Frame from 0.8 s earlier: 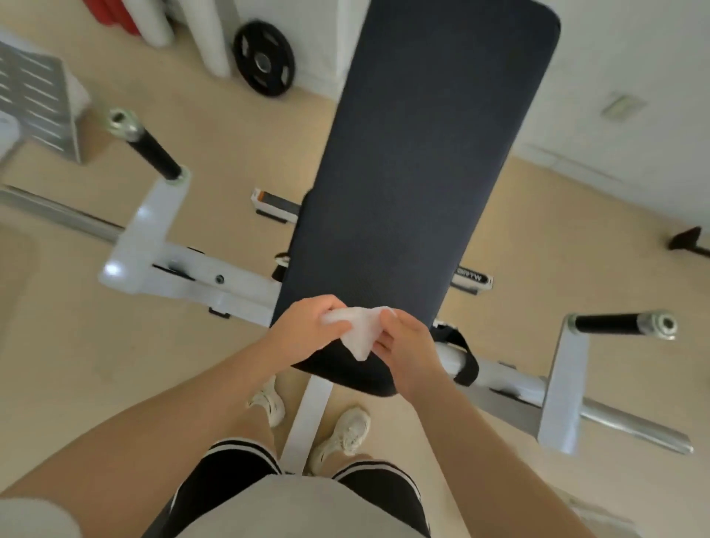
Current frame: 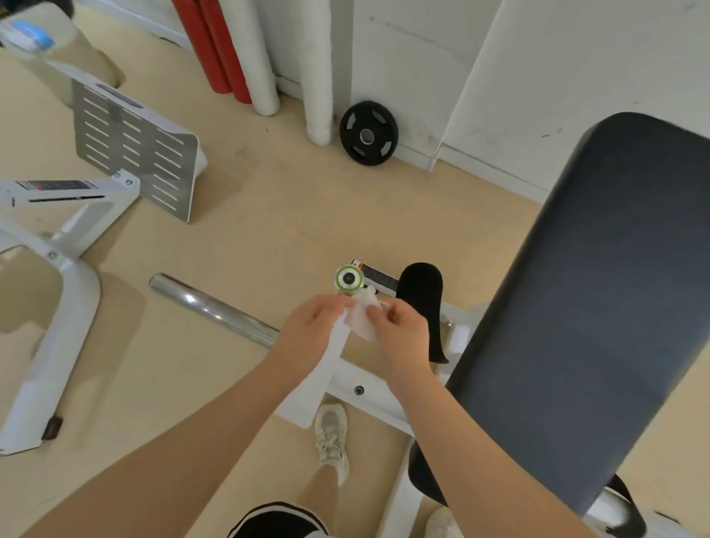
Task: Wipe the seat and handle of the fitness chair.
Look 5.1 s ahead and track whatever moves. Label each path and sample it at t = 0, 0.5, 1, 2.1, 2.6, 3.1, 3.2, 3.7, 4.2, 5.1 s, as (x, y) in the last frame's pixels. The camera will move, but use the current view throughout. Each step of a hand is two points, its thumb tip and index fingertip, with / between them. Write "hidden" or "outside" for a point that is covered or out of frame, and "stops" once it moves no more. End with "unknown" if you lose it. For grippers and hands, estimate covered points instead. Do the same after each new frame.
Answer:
white wet wipe: (363, 312) (371, 290) (365, 304) (376, 319) (370, 310) (357, 259) (337, 264) (416, 263) (653, 463) outside
left hand: (336, 298)/(360, 301) (348, 274)/(358, 274) (351, 272)/(357, 271) (337, 287)/(348, 283) (326, 279)/(347, 282) (307, 275)/(333, 280) (302, 275)/(329, 277) (393, 251)/(405, 246) (646, 425)/(667, 449) outside
right hand: (371, 307)/(367, 306) (362, 284)/(358, 282) (364, 291)/(360, 288) (379, 309)/(381, 312) (381, 310)/(378, 309) (362, 251)/(350, 253) (340, 256)/(331, 261) (435, 242)/(412, 246) (686, 500)/(644, 463) outside

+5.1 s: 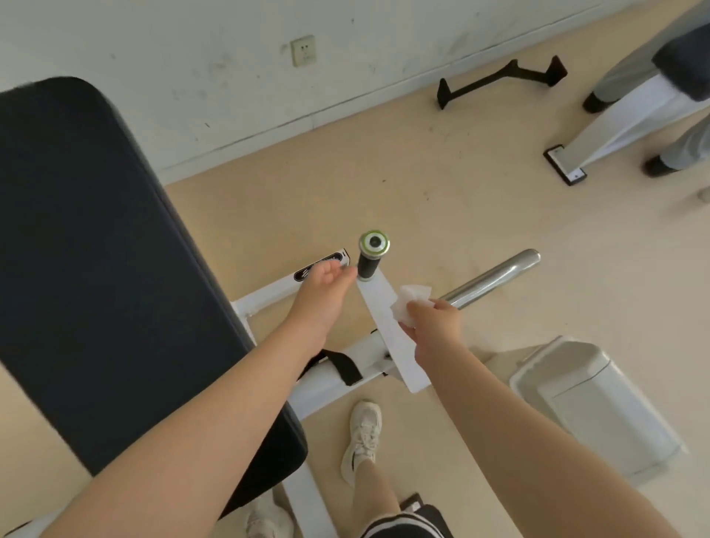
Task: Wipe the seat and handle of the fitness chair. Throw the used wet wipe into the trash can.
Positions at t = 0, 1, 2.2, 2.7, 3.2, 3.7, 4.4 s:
white wet wipe: (412, 302) (388, 266) (350, 291) (373, 270) (339, 386) (396, 438) (652, 461)
left hand: (357, 263)/(346, 262) (374, 243)/(373, 251) (310, 271)/(325, 284) (269, 285)/(290, 296) (332, 371)/(346, 377) (393, 423)/(411, 431) (593, 421)/(591, 425)
right hand: (411, 308)/(408, 303) (394, 265)/(386, 253) (356, 292)/(347, 290) (375, 272)/(357, 266) (352, 376)/(354, 369) (402, 437)/(405, 432) (641, 453)/(651, 449)

